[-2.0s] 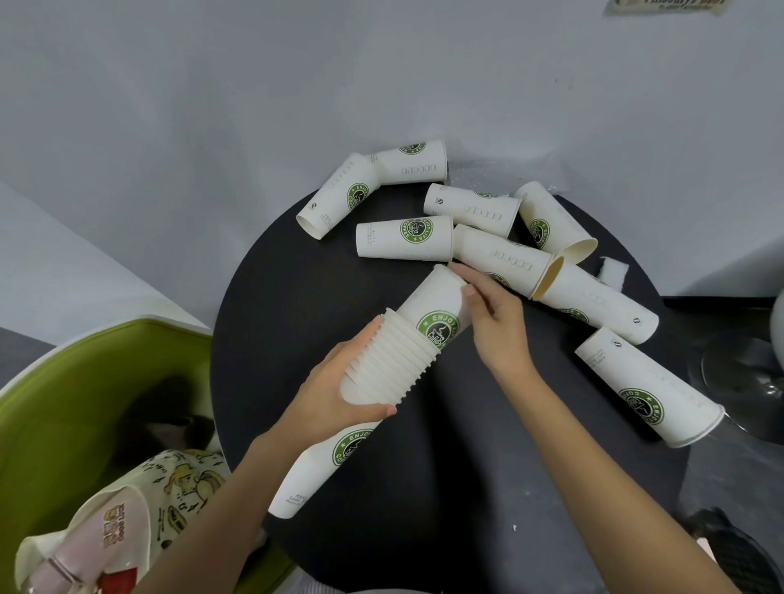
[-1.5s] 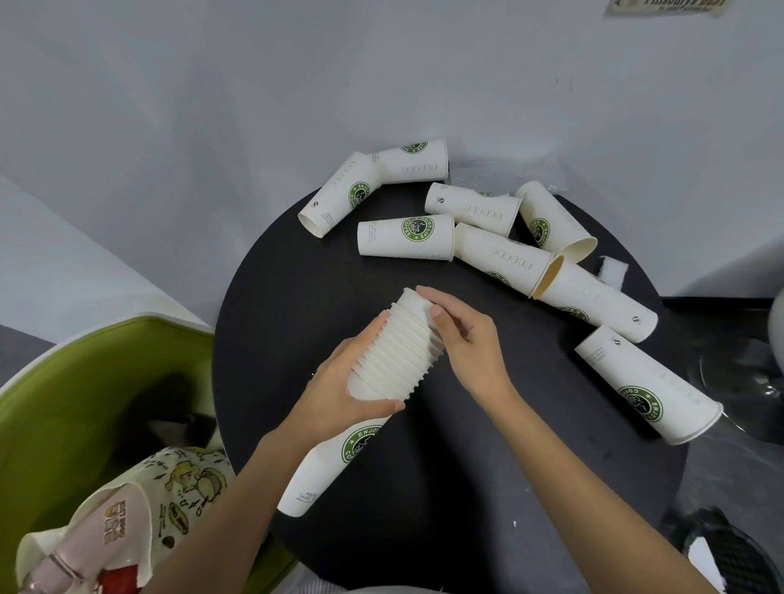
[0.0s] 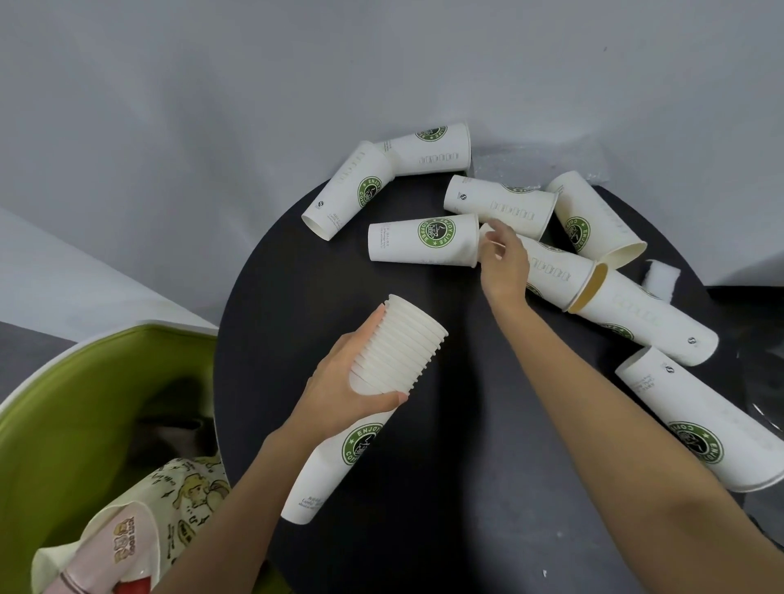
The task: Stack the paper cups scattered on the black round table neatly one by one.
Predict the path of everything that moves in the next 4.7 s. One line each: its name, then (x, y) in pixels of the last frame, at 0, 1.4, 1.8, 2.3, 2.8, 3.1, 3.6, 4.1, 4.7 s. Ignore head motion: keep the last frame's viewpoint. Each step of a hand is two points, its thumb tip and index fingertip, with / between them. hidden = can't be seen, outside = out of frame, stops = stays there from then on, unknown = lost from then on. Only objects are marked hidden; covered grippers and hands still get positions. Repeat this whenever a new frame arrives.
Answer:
stack of white paper cups: (364, 407) (350, 416) (362, 430) (366, 439) (373, 453) (382, 455) (381, 444) (379, 436) (375, 445)
white paper cup with green logo: (425, 240) (470, 285) (429, 328) (429, 336) (442, 353) hidden hidden hidden hidden
white paper cup with green logo: (548, 269) (548, 269) (548, 269) (548, 269) (548, 269) (509, 315) (515, 296) (506, 299) (495, 332)
left hand: (408, 394)/(382, 305) (392, 409)/(368, 315) (408, 425)/(389, 325) (416, 436)/(395, 333) (431, 438)/(422, 336) (434, 436)/(423, 337) (433, 425)/(416, 328) (430, 419)/(410, 320) (427, 436)/(412, 333)
right hand: (487, 241)/(488, 223) (541, 259)/(532, 235) (462, 301)/(437, 283) (440, 337)/(422, 314) (454, 354)/(441, 333) (543, 328)/(548, 311) (540, 315)/(563, 289) (560, 304)/(577, 271) (547, 286)/(530, 260)

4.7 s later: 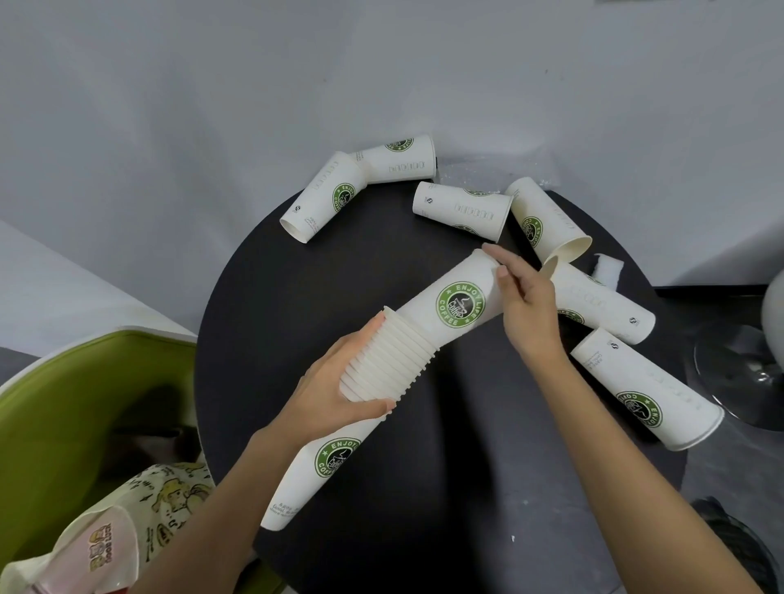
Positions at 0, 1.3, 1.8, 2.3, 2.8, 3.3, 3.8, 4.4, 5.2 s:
stack of white paper cups: (349, 416) (357, 412) (357, 405) (331, 358) (317, 312) (309, 291) (309, 297) (311, 298) (327, 293)
white paper cup with green logo: (451, 305) (416, 314) hidden hidden hidden hidden hidden hidden hidden
white paper cup with green logo: (325, 196) (325, 196) (325, 196) (325, 196) (325, 196) (325, 196) (322, 208) (400, 178) (371, 213)
left hand: (396, 406)/(381, 315) (406, 399)/(390, 308) (406, 388)/(383, 298) (373, 338)/(349, 262) (354, 294)/(334, 230) (342, 274)/(325, 216) (342, 281)/(325, 223) (347, 284)/(331, 219) (361, 279)/(346, 215)
right hand: (499, 270)/(484, 248) (418, 317)/(407, 296) (429, 296)/(417, 280) (411, 242)/(396, 234) (384, 200)/(373, 195) (352, 166)/(352, 152) (353, 183)/(344, 166) (448, 152)/(440, 132) (385, 198)/(372, 185)

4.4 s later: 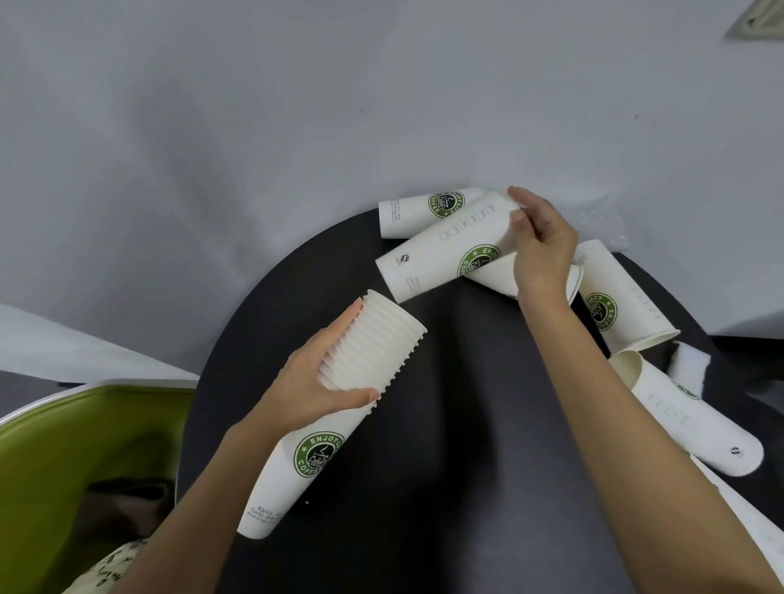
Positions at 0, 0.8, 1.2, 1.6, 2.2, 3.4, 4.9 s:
stack of white paper cups: (331, 413) (352, 407) (358, 401) (369, 389) (370, 357) (364, 378) (418, 386)
white paper cup with green logo: (450, 246) (412, 293) (418, 294) hidden hidden hidden hidden
white paper cup with green logo: (431, 211) (431, 211) (431, 211) (431, 211) (432, 213) (468, 251) hidden
left hand: (379, 396)/(362, 301) (398, 391)/(381, 297) (407, 385)/(390, 292) (413, 375)/(394, 285) (407, 345)/(393, 264) (408, 368)/(397, 276) (458, 383)/(455, 291)
right hand: (515, 220)/(507, 195) (433, 279)/(417, 260) (425, 291)/(409, 272) (481, 240)/(466, 225) (478, 209)/(483, 187) (515, 234)/(505, 201) (569, 290)/(584, 262)

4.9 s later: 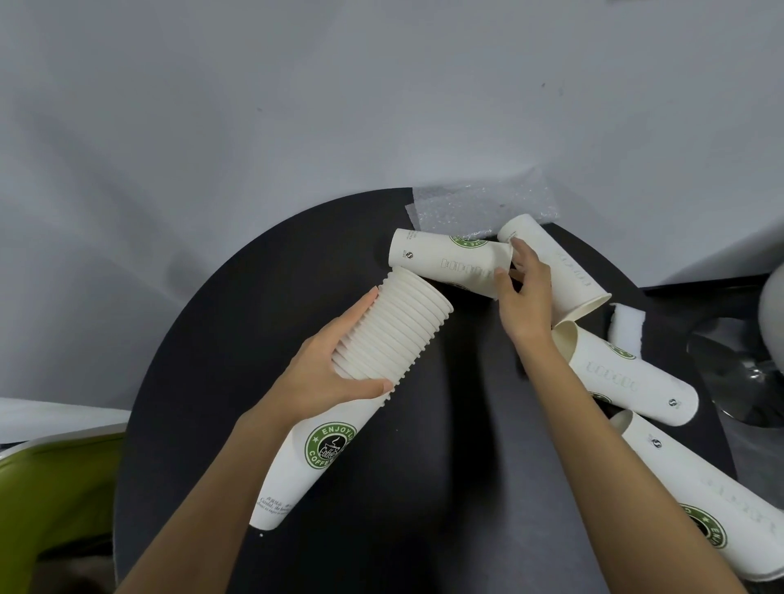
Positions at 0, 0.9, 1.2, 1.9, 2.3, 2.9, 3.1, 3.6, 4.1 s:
stack of white paper cups: (350, 397) (325, 410) (328, 414) (340, 411) (348, 412) (393, 401) (414, 395) (446, 387) (430, 385)
white paper cup with green logo: (452, 261) (478, 254) (464, 271) (422, 293) (430, 298) hidden hidden hidden hidden
white paper cup with green logo: (559, 269) (559, 269) (559, 269) (559, 269) (559, 269) (559, 269) (559, 269) (558, 268) (548, 256)
left hand: (391, 387)/(378, 291) (367, 399)/(350, 303) (373, 407)/(360, 304) (379, 404)/(368, 306) (389, 404)/(382, 304) (442, 397)/(434, 295) (464, 391)/(455, 290) (492, 385)/(488, 289) (474, 380)/(465, 284)
right hand: (499, 270)/(511, 240) (549, 245)/(548, 209) (525, 249)/(518, 213) (433, 295)/(420, 270) (437, 298)/(429, 275) (590, 282)/(590, 263) (611, 286)/(613, 271) (600, 287)/(608, 271) (592, 275)/(591, 250)

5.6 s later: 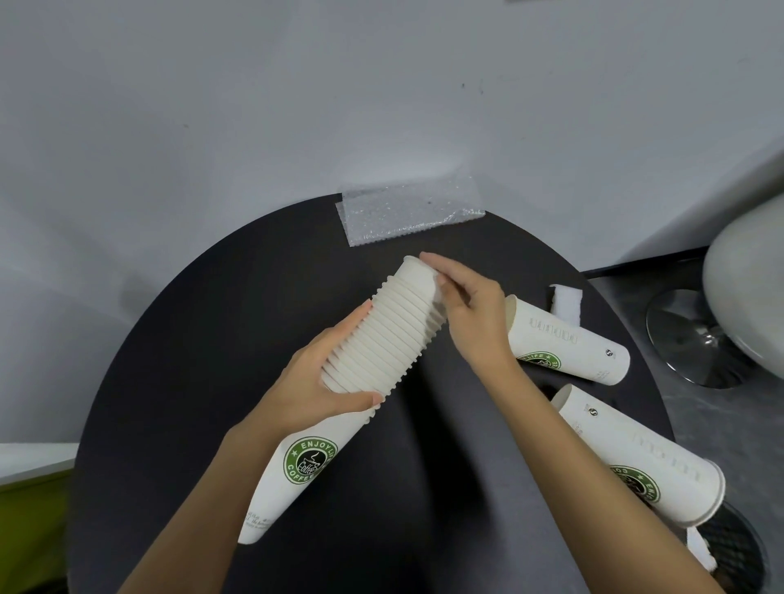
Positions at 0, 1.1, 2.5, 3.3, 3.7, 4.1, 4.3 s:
stack of white paper cups: (341, 404) (371, 409) (296, 440) (320, 429) (322, 428) (321, 443) (333, 451)
white paper cup with green logo: (564, 342) (560, 345) (439, 250) (397, 295) (394, 302) (405, 318) (419, 330)
left hand: (381, 400)/(370, 306) (410, 402)/(400, 310) (341, 432)/(322, 328) (360, 429)/(340, 327) (363, 425)/(344, 323) (366, 440)/(353, 332) (384, 455)/(367, 333)
right hand: (440, 278)/(423, 256) (488, 356)/(497, 286) (472, 185)/(494, 170) (414, 275)/(420, 258) (416, 304)/(405, 280) (422, 320)/(411, 297) (434, 329)/(425, 305)

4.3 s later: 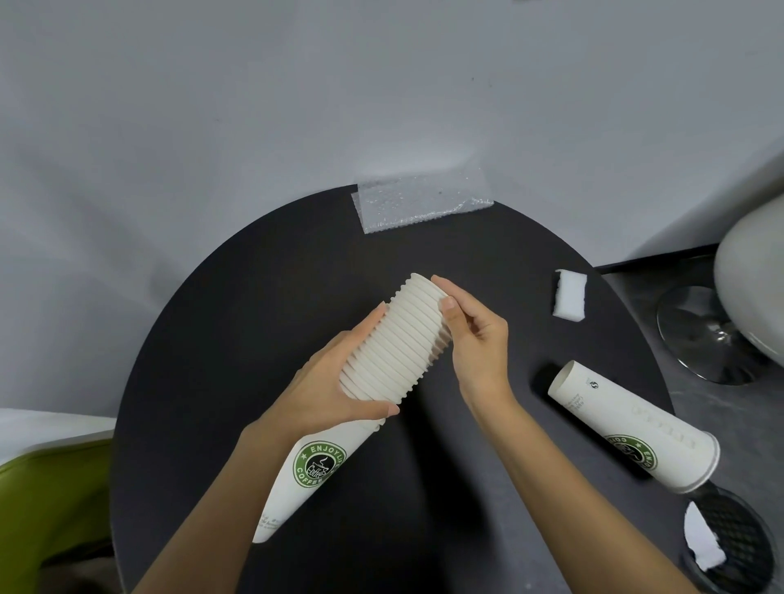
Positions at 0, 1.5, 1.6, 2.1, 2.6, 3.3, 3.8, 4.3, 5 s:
stack of white paper cups: (352, 407) (447, 565) (445, 569) outside outside outside (327, 550) (226, 393) (173, 254)
white paper cup with green logo: (636, 426) (672, 468) (668, 466) (676, 489) outside outside hidden hidden hidden
left hand: (398, 411)/(383, 303) (497, 560)/(484, 432) (495, 564)/(480, 434) outside/(449, 459) outside/(456, 486) outside/(416, 481) (377, 570)/(312, 417) (253, 432)/(191, 315) (207, 299)/(142, 222)
right hand: (444, 299)/(436, 278) (702, 477)/(713, 445) (703, 479)/(712, 447) (713, 449)/(725, 413) (599, 460)/(580, 428) (515, 473)/(515, 418) (329, 549)/(362, 419) (213, 419)/(251, 283) (172, 291)/(194, 186)

